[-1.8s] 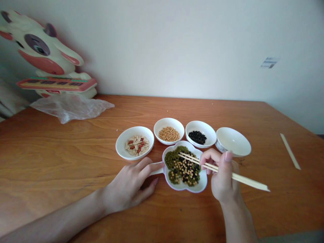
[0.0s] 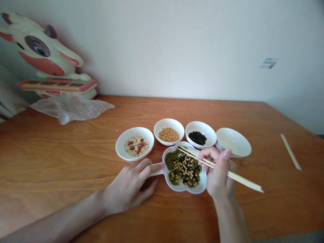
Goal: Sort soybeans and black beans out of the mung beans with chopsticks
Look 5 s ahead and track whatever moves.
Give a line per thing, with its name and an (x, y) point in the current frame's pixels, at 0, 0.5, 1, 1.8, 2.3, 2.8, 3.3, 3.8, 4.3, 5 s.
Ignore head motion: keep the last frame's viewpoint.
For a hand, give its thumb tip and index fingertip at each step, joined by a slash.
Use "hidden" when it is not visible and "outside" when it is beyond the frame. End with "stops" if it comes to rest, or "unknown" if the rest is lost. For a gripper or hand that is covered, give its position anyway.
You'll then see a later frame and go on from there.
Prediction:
pair of wooden chopsticks: (220, 169) (219, 168) (235, 179) (237, 176) (226, 172) (234, 175) (230, 173) (223, 169) (234, 173) (232, 173)
right hand: (228, 152)/(198, 163) (229, 150)/(197, 164) (259, 166)/(208, 167) (263, 162)/(212, 170) (238, 155)/(205, 170) (250, 159)/(208, 170) (262, 160)/(206, 164) (239, 149)/(199, 160) (249, 154)/(209, 168) (244, 155)/(207, 167)

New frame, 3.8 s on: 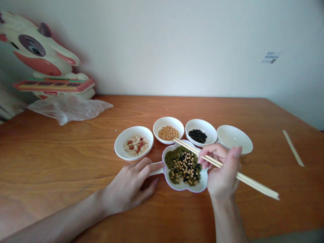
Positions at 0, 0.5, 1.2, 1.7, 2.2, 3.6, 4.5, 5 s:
pair of wooden chopsticks: (224, 167) (235, 171) (233, 171) (233, 171) (233, 170) (225, 170) (227, 170) (227, 169)
right hand: (241, 147)/(199, 158) (250, 152)/(209, 166) (245, 152)/(208, 166) (246, 152)/(208, 166) (243, 151)/(208, 166) (239, 150)/(199, 159) (234, 152)/(203, 165) (232, 149)/(204, 166)

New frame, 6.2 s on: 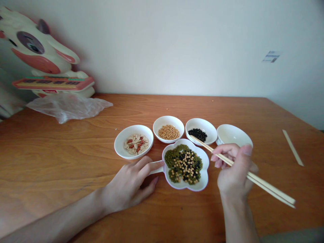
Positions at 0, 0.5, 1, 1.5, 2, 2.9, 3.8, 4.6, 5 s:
pair of wooden chopsticks: (239, 168) (235, 175) (231, 171) (232, 169) (237, 172) (234, 170) (250, 176) (230, 170) (233, 171)
right hand: (251, 146)/(213, 155) (241, 154)/(207, 166) (238, 153)/(206, 167) (236, 146)/(207, 163) (245, 151)/(210, 168) (241, 149)/(208, 164) (274, 158)/(222, 160) (238, 151)/(206, 164) (243, 153)/(207, 165)

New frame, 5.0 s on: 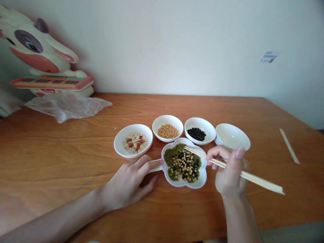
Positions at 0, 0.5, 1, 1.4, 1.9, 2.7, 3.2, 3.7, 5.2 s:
pair of wooden chopsticks: (231, 169) (230, 169) (232, 170) (234, 170) (235, 171) (233, 168) (238, 172) (251, 174) (248, 177)
right hand: (241, 151)/(206, 163) (236, 149)/(206, 164) (237, 151)/(206, 164) (244, 152)/(209, 165) (244, 152)/(210, 167) (240, 150)/(208, 165) (254, 155)/(210, 163) (291, 164)/(223, 160) (278, 155)/(228, 180)

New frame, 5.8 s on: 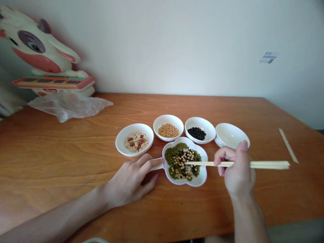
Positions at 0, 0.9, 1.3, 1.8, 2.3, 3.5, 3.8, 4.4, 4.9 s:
pair of wooden chopsticks: (236, 165) (231, 165) (226, 162) (223, 163) (245, 163) (241, 170) (232, 168) (239, 167) (234, 169)
right hand: (247, 143)/(216, 168) (239, 141)/(219, 171) (224, 138)/(214, 172) (216, 142)/(206, 171) (239, 140)/(221, 166) (228, 146)/(215, 169) (222, 146)/(209, 169) (240, 146)/(212, 163) (238, 150)/(208, 168)

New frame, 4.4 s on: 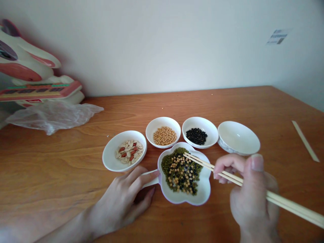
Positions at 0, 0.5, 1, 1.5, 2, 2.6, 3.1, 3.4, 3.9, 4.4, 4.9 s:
pair of wooden chopsticks: (250, 187) (244, 187) (247, 189) (247, 189) (253, 196) (237, 189) (237, 188) (234, 187) (234, 186) (234, 189) (228, 185)
right hand: (251, 160)/(215, 178) (248, 164)/(210, 182) (248, 164)/(211, 182) (240, 159)/(209, 180) (250, 166)/(211, 184) (226, 162)/(206, 181) (231, 161)/(205, 182) (231, 162)/(205, 181) (234, 162)/(205, 181) (229, 161)/(204, 183) (219, 160)/(202, 181)

